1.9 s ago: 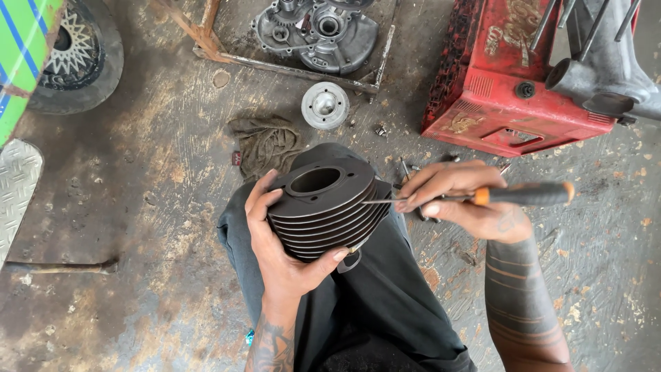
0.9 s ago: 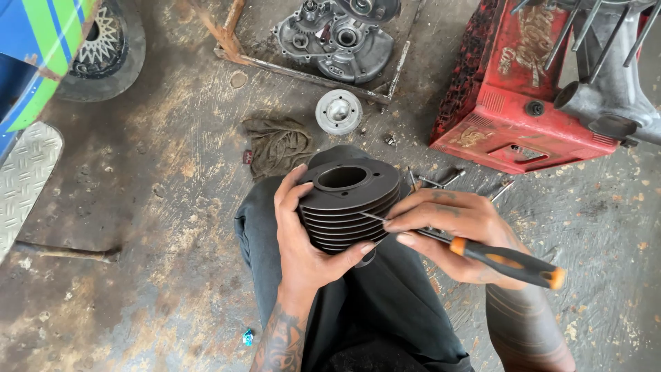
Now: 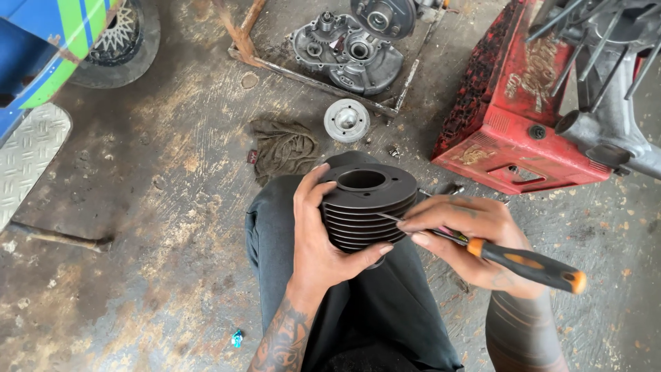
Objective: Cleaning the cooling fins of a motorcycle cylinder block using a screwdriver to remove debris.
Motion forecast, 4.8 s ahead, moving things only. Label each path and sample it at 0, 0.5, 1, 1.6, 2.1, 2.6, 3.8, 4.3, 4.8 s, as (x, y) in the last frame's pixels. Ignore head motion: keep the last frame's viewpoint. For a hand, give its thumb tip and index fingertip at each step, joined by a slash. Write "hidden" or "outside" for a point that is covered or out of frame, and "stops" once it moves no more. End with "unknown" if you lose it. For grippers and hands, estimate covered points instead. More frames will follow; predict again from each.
black finned cylinder block: (368, 207) (365, 205) (365, 202) (353, 209) (353, 208) (364, 210) (356, 206) stops
black and orange screwdriver: (477, 247) (470, 244) (495, 253) (500, 221) (506, 225) (506, 261) (524, 202) (526, 205) (525, 195)
left hand: (388, 246)/(334, 183) (390, 245)/(334, 181) (387, 250)/(331, 178) (365, 262)/(313, 179) (365, 261)/(317, 185) (367, 267)/(329, 202) (369, 256)/(300, 176) stops
right hand: (420, 240)/(409, 229) (405, 235)/(401, 225) (425, 239)/(420, 227) (428, 215)/(429, 201) (463, 207)/(519, 165) (483, 252)/(486, 246) (504, 204)/(508, 196) (498, 204)/(498, 198) (500, 200)/(500, 189)

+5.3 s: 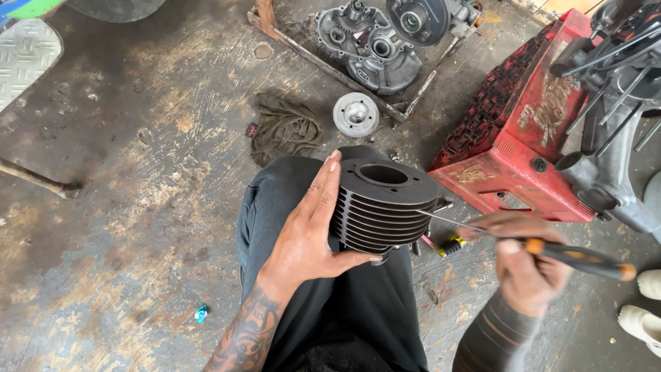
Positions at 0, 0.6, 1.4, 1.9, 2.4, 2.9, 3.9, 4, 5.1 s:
black and orange screwdriver: (533, 246) (588, 272) (523, 266) (513, 269) (573, 269) (553, 243) (484, 230) (480, 225) (487, 272)
right hand: (501, 244)/(499, 233) (564, 270)/(560, 262) (494, 262)/(487, 248) (481, 263)/(475, 249) (545, 258)/(540, 249) (527, 236)/(521, 234) (454, 223)/(454, 212) (455, 218)/(456, 207) (453, 265)/(453, 251)

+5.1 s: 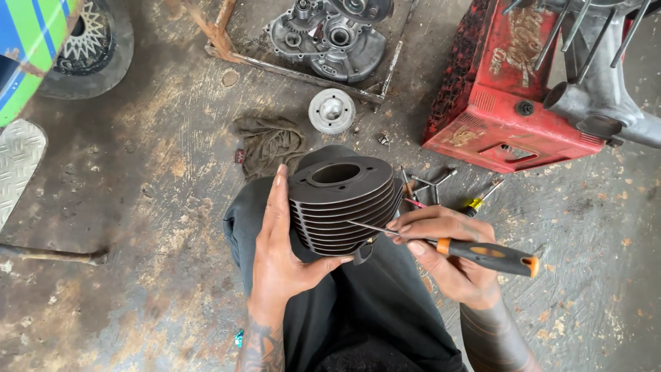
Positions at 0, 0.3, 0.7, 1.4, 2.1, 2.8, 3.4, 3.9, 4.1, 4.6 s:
black and orange screwdriver: (443, 246) (488, 232) (553, 199) (499, 191) (487, 178) (507, 180) (492, 181) (482, 182) (489, 178) (489, 172)
right hand: (409, 248)/(405, 235) (454, 236)/(449, 223) (530, 203)/(526, 193) (479, 197)/(476, 188) (471, 181)/(465, 175) (497, 182)/(494, 182) (480, 187)/(473, 185) (470, 185)/(462, 183) (478, 184)/(470, 181) (480, 177)/(471, 176)

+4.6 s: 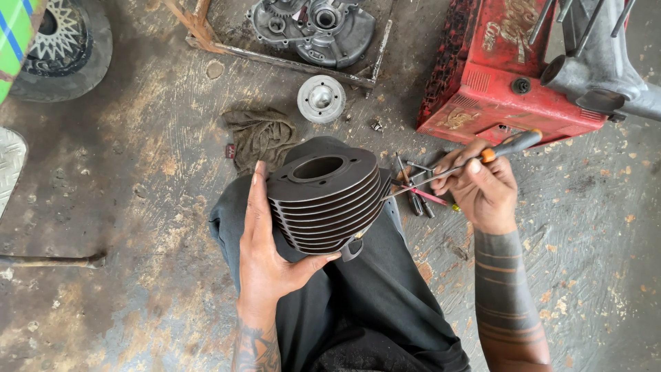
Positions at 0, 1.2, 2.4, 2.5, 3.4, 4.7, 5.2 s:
black and orange screwdriver: (482, 158) (480, 180) (484, 175) (474, 175) (481, 173) (486, 181) (499, 192)
right hand: (474, 164)/(464, 163) (468, 187)/(460, 182) (470, 181)/(462, 180) (463, 182)/(453, 181) (470, 180)/(461, 176) (474, 189)/(466, 183) (480, 198)/(475, 193)

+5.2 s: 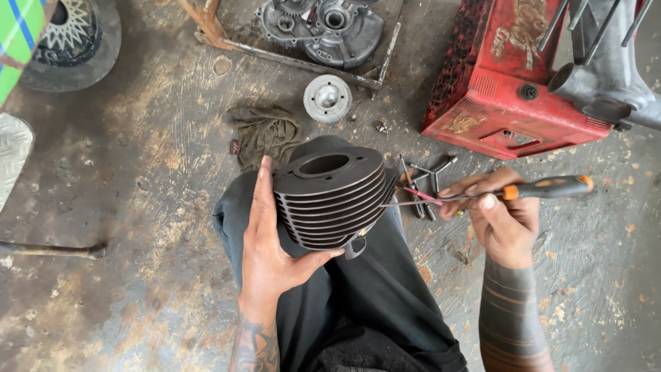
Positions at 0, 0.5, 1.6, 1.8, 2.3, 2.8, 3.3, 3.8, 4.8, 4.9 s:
black and orange screwdriver: (504, 193) (481, 230) (472, 224) (555, 203) (515, 216) (486, 230) (470, 246) (528, 235) (491, 238) (501, 231)
right hand: (485, 199)/(480, 193) (451, 239)/(443, 227) (446, 232)/(441, 219) (538, 198)/(531, 200) (497, 216)/(490, 212) (458, 237)/(458, 230) (443, 251)/(438, 239) (510, 236)/(502, 231) (462, 243)/(456, 230) (473, 236)/(470, 225)

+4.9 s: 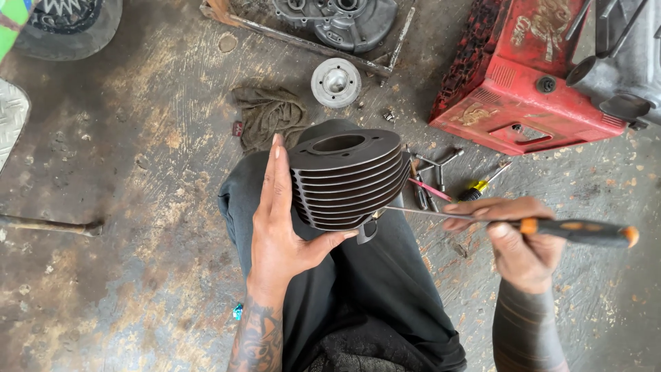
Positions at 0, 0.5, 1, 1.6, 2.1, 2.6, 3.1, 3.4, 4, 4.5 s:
black and orange screwdriver: (523, 225) (492, 241) (492, 234) (525, 226) (549, 212) (524, 209) (478, 192) (477, 198) (492, 213) (563, 209)
right hand: (493, 229)/(490, 218) (465, 244)/(455, 228) (462, 239)/(454, 228) (488, 226)/(487, 215) (517, 208)/(516, 205) (492, 208)/(490, 200) (458, 199)/(449, 192) (451, 207)/(448, 195) (461, 218)/(463, 209) (545, 206)/(542, 202)

